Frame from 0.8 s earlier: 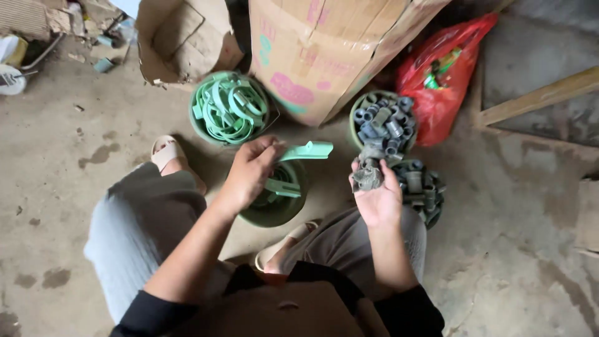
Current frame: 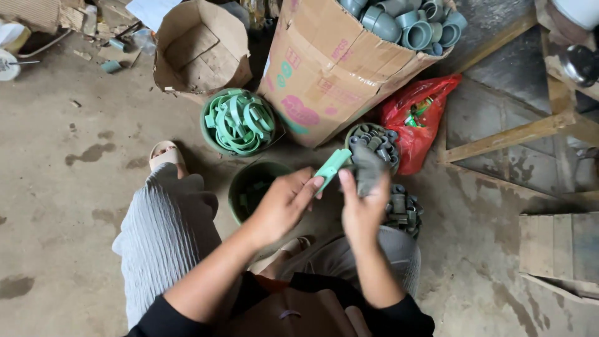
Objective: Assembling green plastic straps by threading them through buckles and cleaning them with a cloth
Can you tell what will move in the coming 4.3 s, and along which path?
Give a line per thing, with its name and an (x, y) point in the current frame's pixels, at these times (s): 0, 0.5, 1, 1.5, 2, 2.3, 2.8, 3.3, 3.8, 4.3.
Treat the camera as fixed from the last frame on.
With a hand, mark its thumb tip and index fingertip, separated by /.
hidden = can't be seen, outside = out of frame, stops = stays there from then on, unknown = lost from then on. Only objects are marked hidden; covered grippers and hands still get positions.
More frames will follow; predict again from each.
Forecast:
green plastic strap: (329, 168) (330, 168) (342, 184) (325, 160) (315, 186) (313, 165) (301, 176) (313, 191) (316, 206) (315, 197)
gray cleaning cloth: (368, 168) (345, 171) (363, 164) (360, 174) (329, 173) (323, 192) (326, 205) (337, 207) (328, 209) (328, 213)
left hand: (321, 181)/(320, 198) (321, 181)/(320, 202) (336, 200)/(322, 205) (315, 175)/(313, 191) (309, 163)/(322, 185) (303, 159)/(319, 155) (293, 152)/(305, 143) (282, 142)/(295, 159) (303, 156)/(303, 170) (289, 158)/(291, 166)
right hand: (342, 168)/(363, 150) (338, 188)/(344, 169) (369, 165)/(360, 155) (367, 174)/(369, 159) (330, 188)/(320, 169) (319, 200)/(311, 189) (335, 214)/(328, 200) (325, 208)/(326, 198) (316, 202)/(315, 203) (301, 225)/(308, 212)

